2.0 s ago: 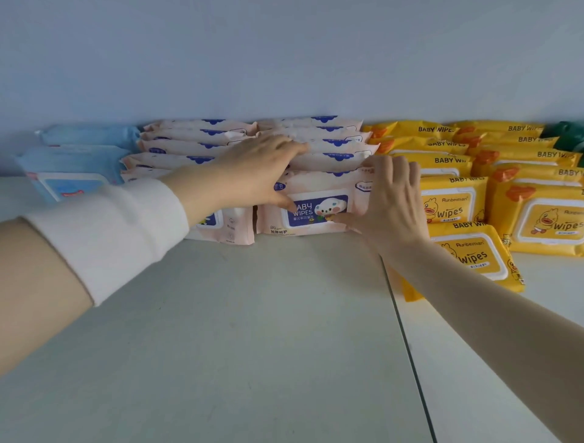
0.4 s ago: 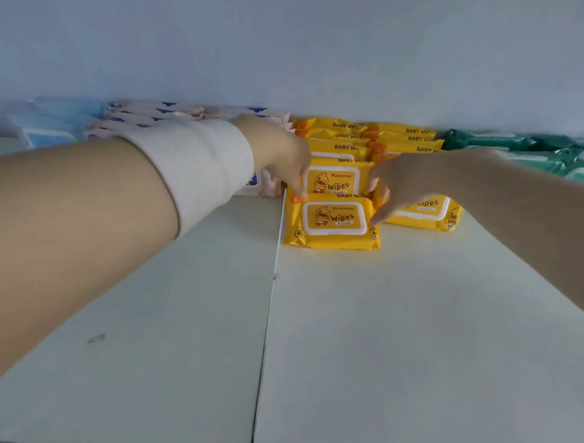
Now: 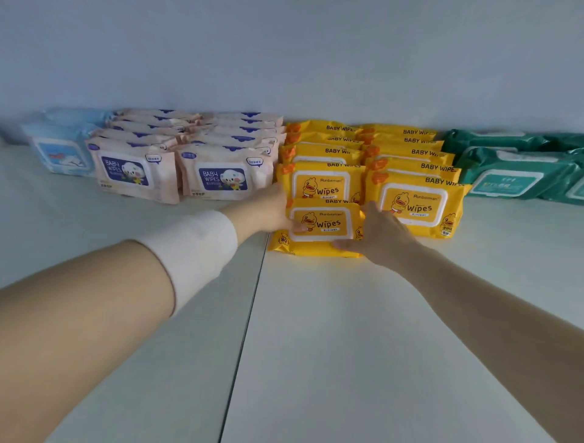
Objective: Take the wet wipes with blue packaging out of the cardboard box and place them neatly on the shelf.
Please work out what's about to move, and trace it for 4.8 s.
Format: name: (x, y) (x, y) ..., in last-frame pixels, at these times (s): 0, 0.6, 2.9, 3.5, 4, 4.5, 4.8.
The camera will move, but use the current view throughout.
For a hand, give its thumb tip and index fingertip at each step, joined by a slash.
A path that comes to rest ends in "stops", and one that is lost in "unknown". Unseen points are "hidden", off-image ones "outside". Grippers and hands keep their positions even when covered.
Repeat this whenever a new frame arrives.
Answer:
yellow baby wipes pack: (319, 228) (314, 199) (346, 188) stops
yellow baby wipes pack: (416, 205) (416, 205) (416, 205) (408, 197) (414, 194) stops
left hand: (312, 229)/(307, 197) (292, 210)/(311, 150) (385, 210)/(375, 183) (388, 204)/(398, 143) (393, 200)/(395, 140) (389, 198)/(399, 138) (387, 197)/(395, 142)
right hand: (330, 244)/(360, 209) (334, 226)/(365, 179) (491, 244)/(484, 207) (417, 215)/(448, 190) (419, 207)/(438, 194) (416, 206)/(432, 193) (415, 203)/(431, 194)

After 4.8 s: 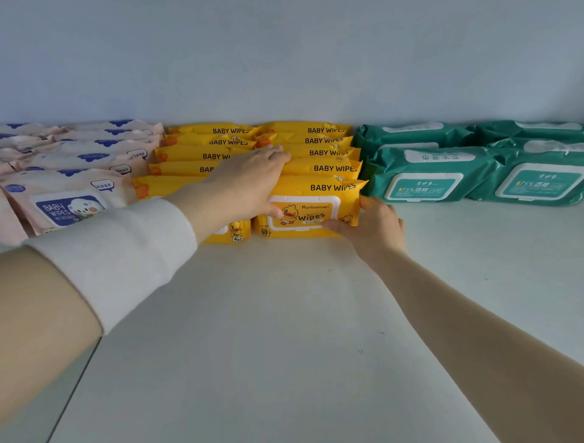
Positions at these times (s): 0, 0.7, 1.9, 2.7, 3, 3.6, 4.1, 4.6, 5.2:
yellow baby wipes pack: (306, 209) (324, 214) stops
green alcohol wipes pack: (427, 176) (427, 176) (415, 170) (426, 176) stops
green alcohol wipes pack: (538, 174) (538, 174) (538, 174) (538, 174) (541, 179) (517, 174) (519, 172) (529, 169) (529, 169)
left hand: (283, 216)/(289, 147) (430, 236)/(414, 209) (405, 167)/(393, 126) (538, 235)/(509, 219) (553, 177)/(547, 133) (521, 175)/(520, 126) (522, 172)/(522, 126) (467, 198)/(455, 154) (129, 364)/(128, 298)
right hand: (321, 219)/(346, 203) (486, 251)/(497, 226) (437, 178)/(459, 182) outside (572, 212)/outside (546, 187)/(572, 171) (554, 188)/outside (566, 245)/outside (334, 354)/(370, 299)

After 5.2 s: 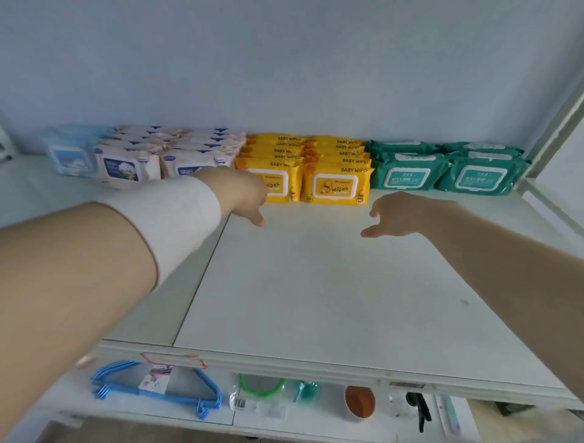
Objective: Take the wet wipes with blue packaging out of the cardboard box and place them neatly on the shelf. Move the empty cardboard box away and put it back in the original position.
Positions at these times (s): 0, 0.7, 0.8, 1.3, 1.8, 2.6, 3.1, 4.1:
yellow baby wipes pack: (336, 185) (336, 185) (336, 185) (336, 185) (336, 185) (338, 184) (341, 182) (378, 204)
left hand: (266, 220)/(257, 201) (251, 189)/(256, 153) (255, 192)/(262, 154) (255, 188)/(264, 146) (259, 186)/(264, 152) (327, 188)/(332, 152) (328, 187)/(332, 153) (570, 354)/(548, 311)
right hand: (357, 231)/(375, 217) (284, 200)/(303, 199) (283, 197)/(302, 198) (285, 192)/(304, 192) (286, 193)/(305, 191) (353, 197)/(366, 196) (344, 197)/(362, 193) outside

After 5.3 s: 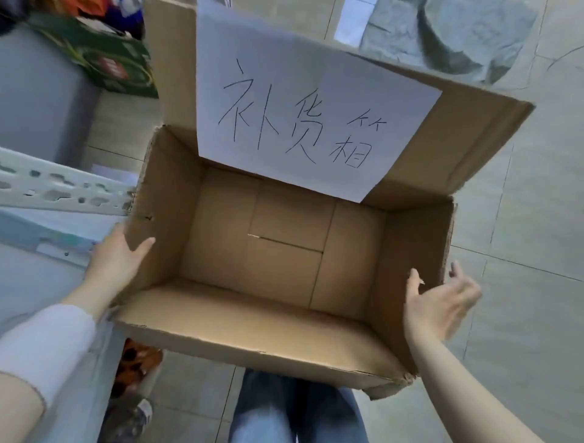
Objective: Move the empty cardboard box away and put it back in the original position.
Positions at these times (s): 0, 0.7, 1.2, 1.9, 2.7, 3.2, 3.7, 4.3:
cardboard box with paper label: (287, 245) (298, 264) (342, 396) outside outside outside outside outside
left hand: (152, 237)/(125, 227) (142, 243)/(137, 247) outside unknown
right hand: (415, 271)/(456, 265) (460, 295)/(461, 316) outside/(577, 340) outside unknown

